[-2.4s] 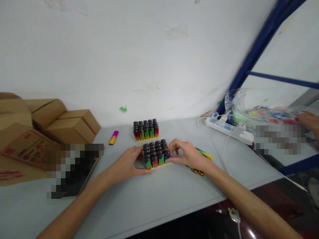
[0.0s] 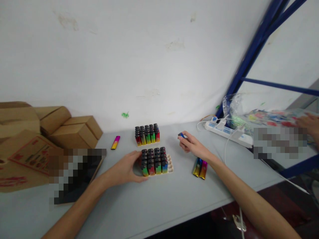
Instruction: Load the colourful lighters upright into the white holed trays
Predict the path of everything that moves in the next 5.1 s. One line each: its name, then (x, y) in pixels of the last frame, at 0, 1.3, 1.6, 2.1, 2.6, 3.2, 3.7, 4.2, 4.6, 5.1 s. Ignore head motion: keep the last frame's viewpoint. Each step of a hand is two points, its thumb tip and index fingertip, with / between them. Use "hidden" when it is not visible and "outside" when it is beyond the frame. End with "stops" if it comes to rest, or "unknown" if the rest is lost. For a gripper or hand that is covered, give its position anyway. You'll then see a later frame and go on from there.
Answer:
blue and yellow lighter: (182, 137) (170, 150) (171, 151) (168, 152) (168, 149) stops
green and yellow lighter: (206, 157) (206, 157) (206, 157) (206, 157) (206, 157) (190, 135) (194, 140) (181, 143) (173, 152) (169, 154)
right hand: (178, 137)/(179, 141) (169, 152)/(167, 149) (168, 152)/(167, 152) (165, 154)/(165, 154) (196, 151)/(198, 147) (188, 136)/(186, 133) (187, 139)/(192, 145) (180, 143)/(174, 142) (172, 154)/(174, 148) (168, 157)/(172, 154)

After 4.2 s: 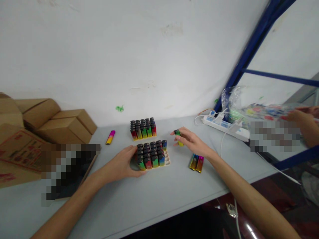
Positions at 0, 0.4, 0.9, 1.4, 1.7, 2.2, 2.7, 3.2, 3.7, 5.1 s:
green and yellow lighter: (178, 137) (170, 146) (166, 149) stops
pink and yellow lighter: (200, 163) (200, 163) (200, 163) (200, 163) (200, 163) (191, 154) (179, 138) (184, 138) (187, 129) (193, 125)
blue and yellow lighter: (193, 162) (193, 162) (193, 162) (193, 162) (193, 162) (185, 153) (188, 146) stops
right hand: (177, 137)/(171, 136) (169, 148)/(171, 142) (164, 151)/(169, 149) (196, 152)/(194, 144) (196, 154)/(202, 148) (178, 147)/(186, 144) (174, 143)/(176, 137) (178, 146)/(180, 140) (177, 136)/(180, 133) (182, 126)/(190, 134)

